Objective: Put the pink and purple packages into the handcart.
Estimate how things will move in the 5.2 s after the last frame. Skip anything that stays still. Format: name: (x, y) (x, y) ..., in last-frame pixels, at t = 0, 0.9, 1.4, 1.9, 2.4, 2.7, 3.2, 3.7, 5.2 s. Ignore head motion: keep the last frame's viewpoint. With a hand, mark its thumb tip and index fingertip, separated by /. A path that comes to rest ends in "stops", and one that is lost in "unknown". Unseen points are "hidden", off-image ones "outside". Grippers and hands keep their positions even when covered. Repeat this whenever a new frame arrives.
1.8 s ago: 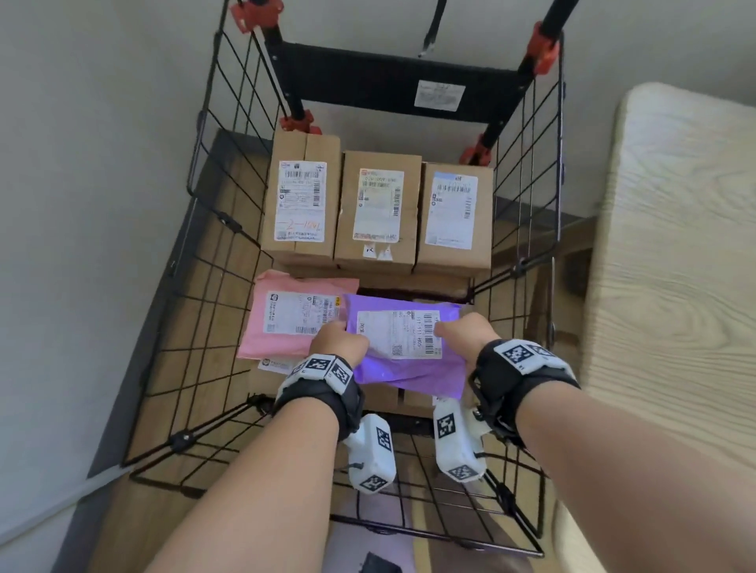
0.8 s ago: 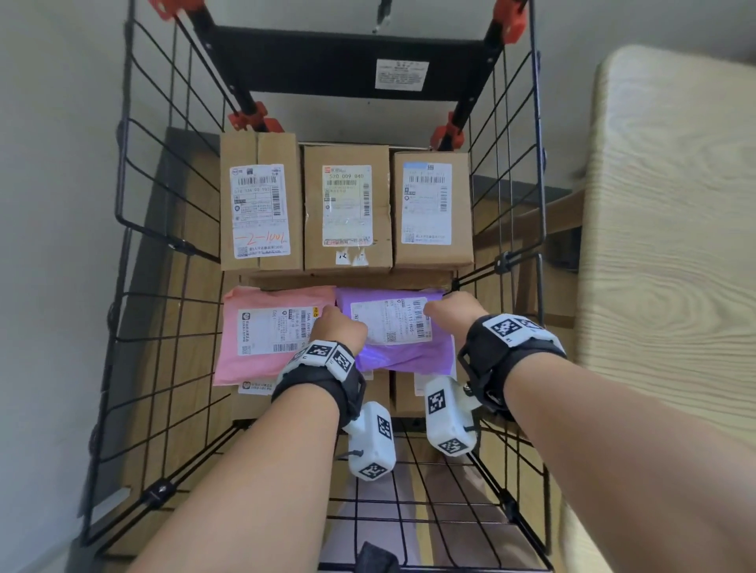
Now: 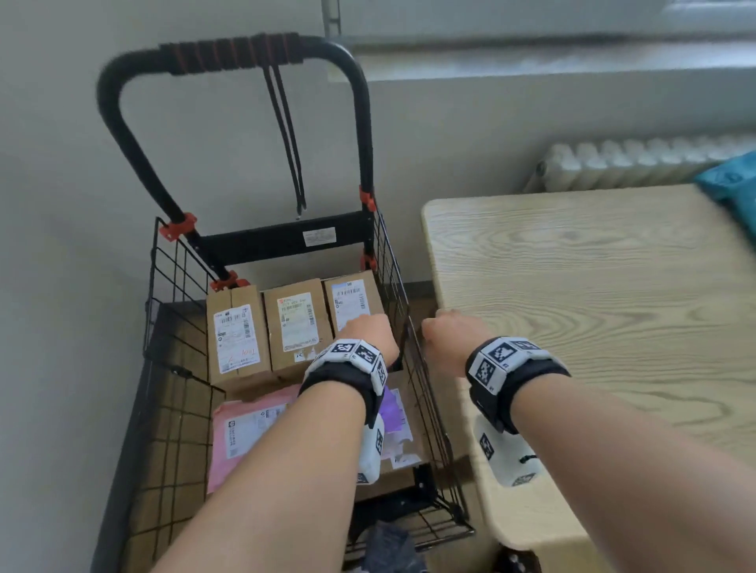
left hand: (382, 342)/(383, 339) (725, 427)/(707, 412) outside outside outside outside outside outside outside
right hand: (434, 342)/(428, 338) outside outside outside outside outside outside outside outside

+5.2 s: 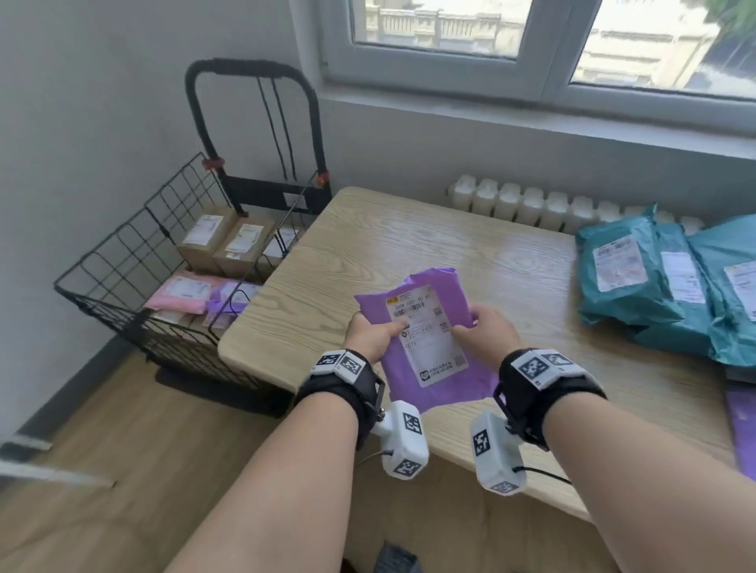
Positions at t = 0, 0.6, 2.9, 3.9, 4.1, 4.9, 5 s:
purple mailer bag with white label: (426, 338) (270, 310) (171, 325) (170, 313) stops
left hand: (412, 321)/(398, 318) (252, 296)/(250, 302) (153, 311)/(153, 314) (182, 263)/(181, 272) (205, 246)/(208, 249) (348, 275)/(362, 277) (372, 287)/(386, 291)
right hand: (457, 328)/(452, 329) (291, 319)/(307, 317) (193, 321)/(198, 325) (214, 269)/(218, 274) (231, 246)/(236, 251) (384, 293)/(392, 290) (409, 307)/(418, 304)

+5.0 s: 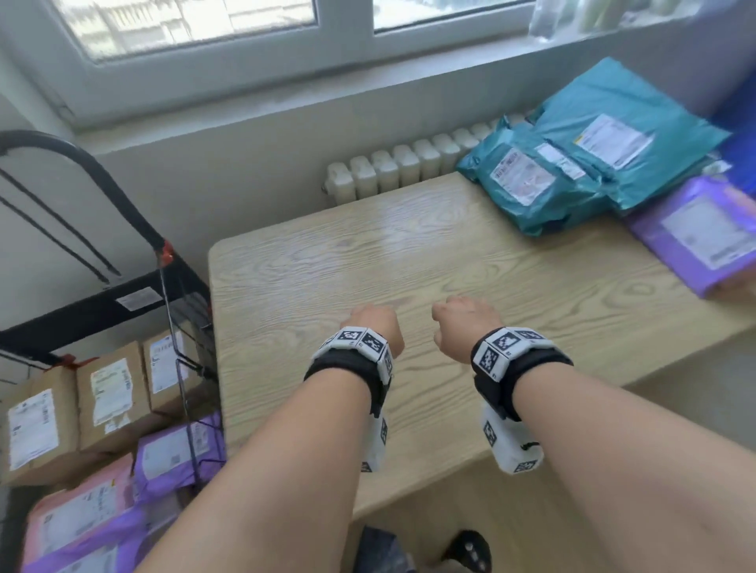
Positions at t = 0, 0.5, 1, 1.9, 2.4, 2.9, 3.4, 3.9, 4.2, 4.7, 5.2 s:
purple mailer bag with white label: (699, 233) (699, 233) (699, 233) (699, 233) (688, 248) (679, 249) (625, 238) (511, 276) (433, 332) (314, 408) (225, 413)
left hand: (382, 334)/(388, 326) (543, 304)/(539, 293) (610, 267)/(603, 259) (663, 224)/(635, 212) (651, 235)/(616, 224) (677, 246)/(654, 226) (599, 210)/(584, 214) (475, 262)/(462, 271) (387, 330)/(370, 337) (247, 424)/(215, 435) (164, 443)/(120, 453)
right hand: (439, 326)/(436, 317) (597, 319)/(592, 317) (675, 277)/(665, 277) (721, 211)/(725, 202) (715, 222)/(719, 218) (696, 217)/(676, 223) (643, 198)/(627, 201) (537, 251)/(532, 251) (469, 308)/(465, 308) (351, 382)/(347, 375) (254, 381)/(246, 379)

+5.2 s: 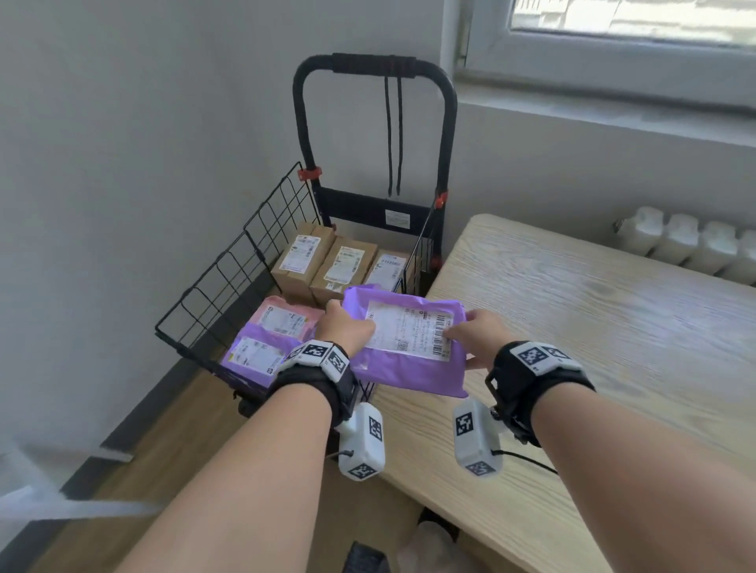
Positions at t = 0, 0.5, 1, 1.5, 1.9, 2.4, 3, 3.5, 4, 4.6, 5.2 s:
purple mailer bag with white label: (406, 339) (352, 292) (312, 318) (323, 366) (321, 368) (329, 378) stops
left hand: (367, 323)/(340, 307) (320, 292)/(312, 286) (290, 314)/(285, 311) (302, 352)/(302, 357) (305, 354)/(303, 359) (307, 326)/(307, 330) (358, 300)/(356, 304) (464, 337)/(475, 342) (642, 492)/(632, 475) outside outside
right hand: (448, 335)/(445, 329) (390, 287)/(394, 282) (357, 320)/(368, 324) (364, 361)/(366, 372) (363, 365)/(354, 367) (346, 333)/(346, 334) (377, 310)/(380, 309) (504, 368)/(513, 353) (721, 560)/(728, 544) outside outside

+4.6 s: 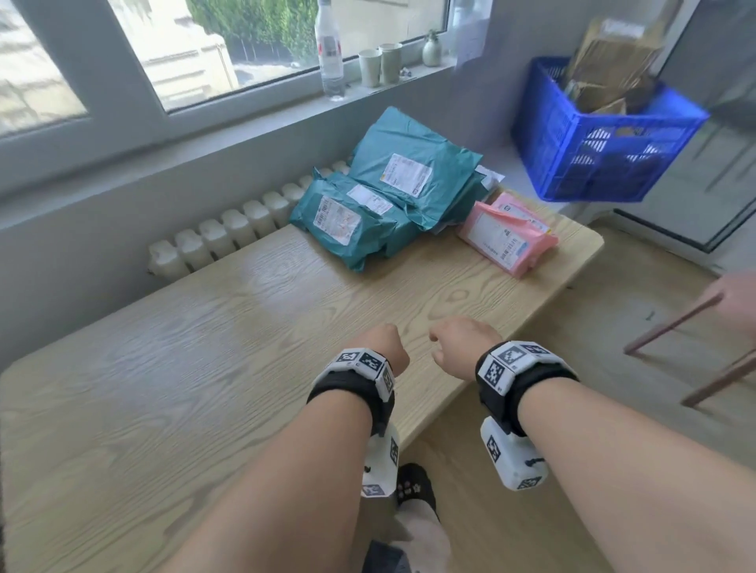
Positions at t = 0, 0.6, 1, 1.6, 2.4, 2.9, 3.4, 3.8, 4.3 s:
pink mailer bag with blue-marked label: (501, 239) (501, 239) (501, 239) (500, 245) (488, 253) (448, 270) (369, 336) (288, 430) (175, 509)
left hand: (392, 349)/(393, 343) (450, 256)/(449, 254) (464, 226)/(462, 234) (484, 232)/(469, 232) (461, 261)/(448, 261) (432, 276)/(433, 285) (352, 333)/(355, 342) (278, 437)/(268, 432) (152, 520)/(125, 528)
right hand: (433, 347)/(433, 335) (493, 252)/(489, 248) (515, 215)/(512, 207) (494, 230)/(496, 226) (487, 245)/(490, 242) (449, 264)/(445, 263) (375, 332)/(374, 331) (295, 433)/(290, 421) (186, 501)/(179, 492)

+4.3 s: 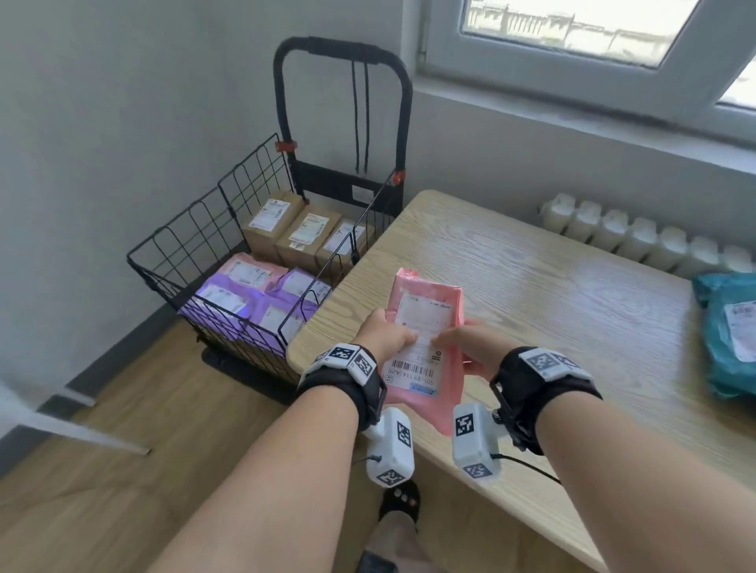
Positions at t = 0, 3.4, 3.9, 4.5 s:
pink mailer bag with blue-marked label: (423, 344) (254, 269) stops
left hand: (414, 334)/(400, 320) (249, 277)/(252, 278) unknown
right hand: (432, 348)/(431, 339) (272, 270)/(268, 271) (268, 273)/(271, 275) (296, 234)/(296, 241)

